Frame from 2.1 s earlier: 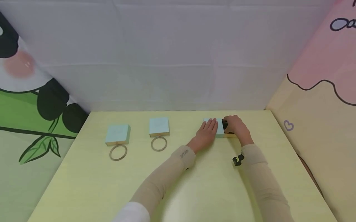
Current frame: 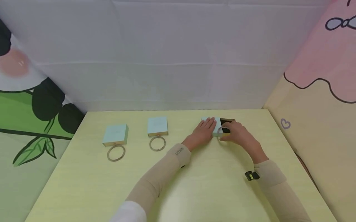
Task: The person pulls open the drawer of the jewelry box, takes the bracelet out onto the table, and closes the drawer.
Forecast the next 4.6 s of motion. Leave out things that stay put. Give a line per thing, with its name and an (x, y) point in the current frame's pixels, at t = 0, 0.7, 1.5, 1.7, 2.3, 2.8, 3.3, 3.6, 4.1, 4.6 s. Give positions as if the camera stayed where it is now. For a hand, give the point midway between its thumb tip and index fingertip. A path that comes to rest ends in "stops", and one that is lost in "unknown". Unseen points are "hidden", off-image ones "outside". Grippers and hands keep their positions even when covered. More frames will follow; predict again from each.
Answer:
silver bangle bracelet: (224, 135) (218, 146) (215, 148) (215, 148) (217, 143) stops
right hand: (216, 133) (210, 147) (207, 150) (206, 149) (209, 144) (218, 136) (232, 125) (219, 125) (216, 125) (221, 128)

